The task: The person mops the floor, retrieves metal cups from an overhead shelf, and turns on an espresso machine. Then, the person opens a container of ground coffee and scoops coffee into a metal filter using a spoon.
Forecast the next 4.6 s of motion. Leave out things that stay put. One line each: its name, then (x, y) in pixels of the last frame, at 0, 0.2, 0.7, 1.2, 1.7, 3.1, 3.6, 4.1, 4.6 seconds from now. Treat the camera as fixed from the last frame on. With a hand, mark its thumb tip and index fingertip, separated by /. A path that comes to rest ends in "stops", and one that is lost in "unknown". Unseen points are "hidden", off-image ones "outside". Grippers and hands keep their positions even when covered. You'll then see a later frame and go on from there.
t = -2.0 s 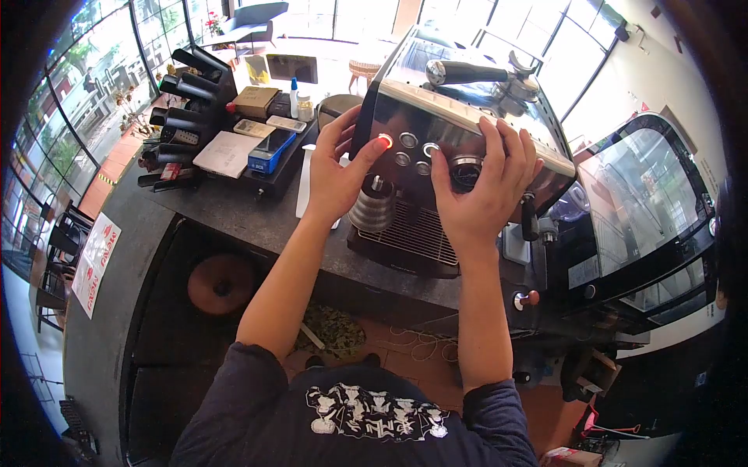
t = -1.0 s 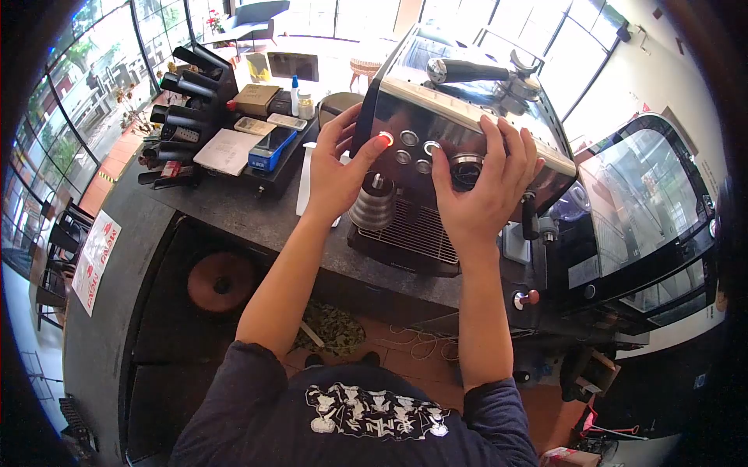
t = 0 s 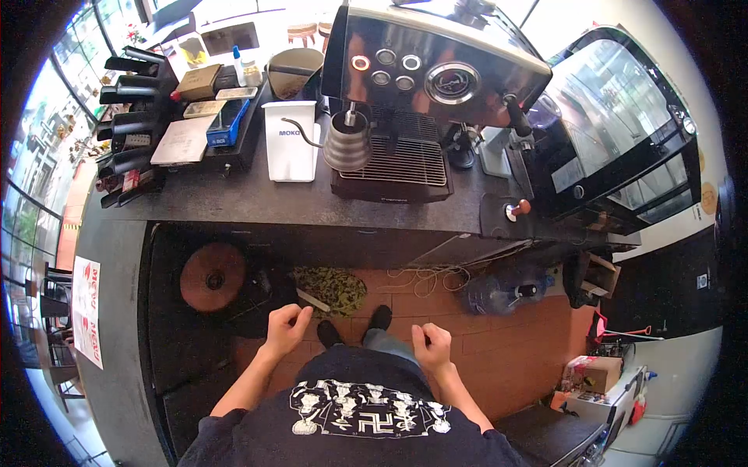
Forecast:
left hand: (310, 309)/(298, 321) (315, 324)/(305, 336) (346, 380)/(347, 389) (388, 461)/(397, 465) outside outside outside stops
right hand: (413, 327)/(422, 339) (414, 335)/(423, 347) (417, 329)/(429, 332) (404, 392)/(419, 383) outside outside outside outside outside

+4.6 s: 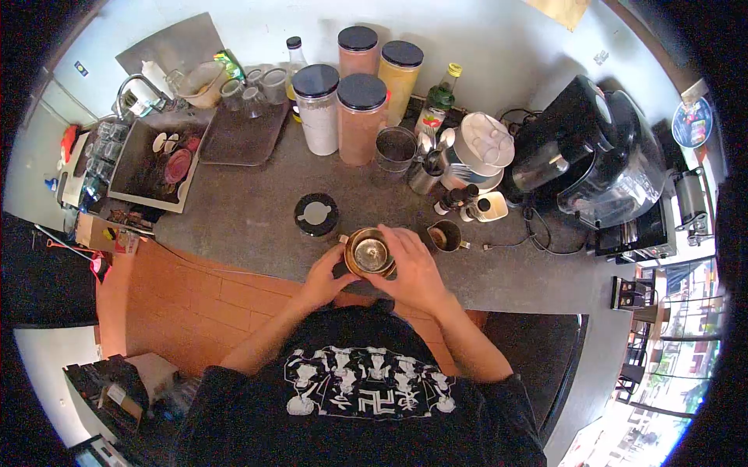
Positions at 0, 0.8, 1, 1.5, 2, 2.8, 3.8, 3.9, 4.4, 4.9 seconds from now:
clear container of ground coffee: (317, 218) (321, 210) (324, 202) (312, 207) (299, 220) (313, 226) (312, 223) (311, 221) (301, 224) (295, 234)
round black lid: (316, 212) (319, 200) (320, 189) (304, 200) (347, 201) (354, 205) stops
long metal spoon: hidden hidden hidden hidden hidden (438, 159) (459, 139) (426, 149) (325, 225) (306, 237)
left hand: (357, 276)/(348, 241) (335, 228)/(302, 193) (334, 218)/(302, 180) (326, 221)/(297, 184) (310, 241)/(278, 206) (326, 244)/(297, 207) (326, 242)/(296, 205) (325, 240)/(294, 202) (314, 241)/(278, 202) (307, 254)/(265, 209)
right hand: (371, 273)/(384, 225) (355, 212)/(370, 180) (305, 201)/(336, 156) (306, 222)/(302, 178) (350, 220)/(350, 177) (430, 162)/(436, 171) (447, 150)/(450, 146) (420, 167)/(423, 157) (353, 241)/(343, 234) (330, 303)/(301, 258)

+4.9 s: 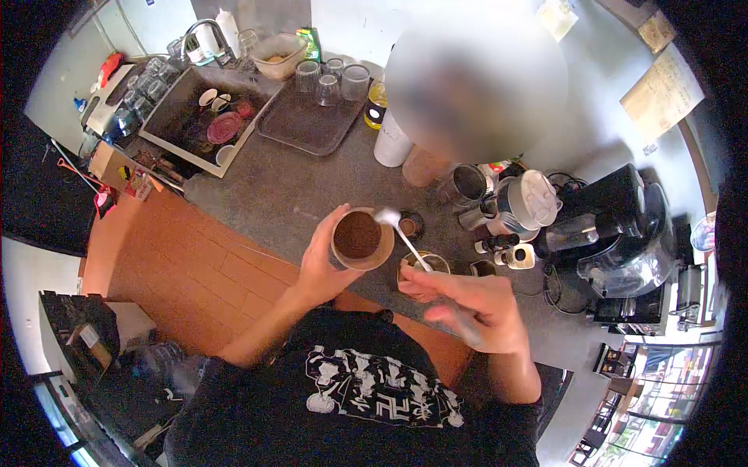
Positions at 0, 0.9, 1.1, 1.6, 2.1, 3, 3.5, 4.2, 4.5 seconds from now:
clear container of ground coffee: (361, 239) (383, 248) (387, 249) (387, 253) (389, 248) (405, 248) (408, 252) stops
long metal spoon: (418, 257) (422, 280) (419, 284) (421, 282) (427, 281) (437, 271) (444, 273) (448, 279) (451, 278)
left hand: (370, 263)/(343, 208) (380, 266)/(363, 213) (381, 265)/(368, 217) (386, 270)/(369, 217) (386, 262)/(370, 209) (395, 261)/(386, 211) (396, 264)/(390, 216) (398, 271)/(386, 215) (399, 273)/(387, 213)
right hand: (422, 322)/(413, 276) (428, 294)/(429, 284) (426, 292)/(421, 286) (413, 297)/(418, 278) (426, 300)/(430, 286) (464, 278)/(446, 270) (464, 280)/(447, 272) (470, 288)/(452, 276) (475, 284)/(455, 276)

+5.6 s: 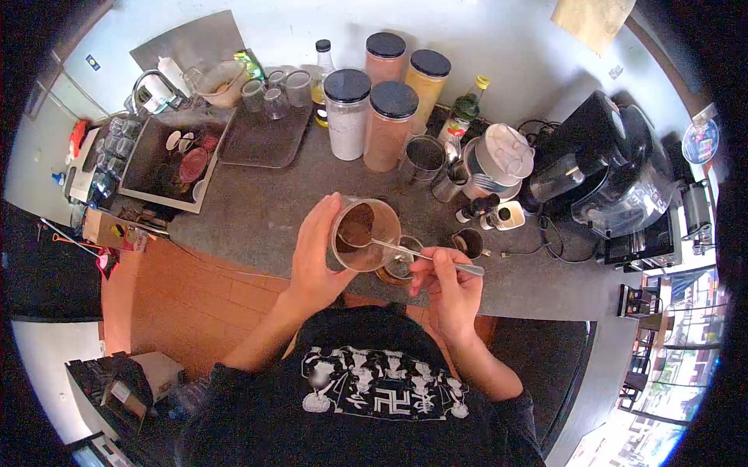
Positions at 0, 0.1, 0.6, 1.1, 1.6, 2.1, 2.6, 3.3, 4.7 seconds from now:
clear container of ground coffee: (363, 233) (365, 232) (362, 228) (330, 223) (340, 217) stops
long metal spoon: (414, 253) (415, 252) (420, 247) (459, 271) (458, 270) (459, 269) (458, 275) (464, 269) (467, 270)
left hand: (366, 256)/(335, 199) (367, 257)/(336, 199) (367, 253)/(335, 197) (344, 246)/(309, 210) (352, 238)/(316, 206) (367, 258)/(371, 242) stops
right hand: (443, 252)/(423, 252) (445, 251)/(424, 251) (451, 247)/(433, 246) (487, 274)/(473, 273) (480, 271)/(467, 270) (478, 272)/(466, 271) (475, 278)/(464, 276) (481, 271)/(470, 269) (482, 274)/(473, 271)

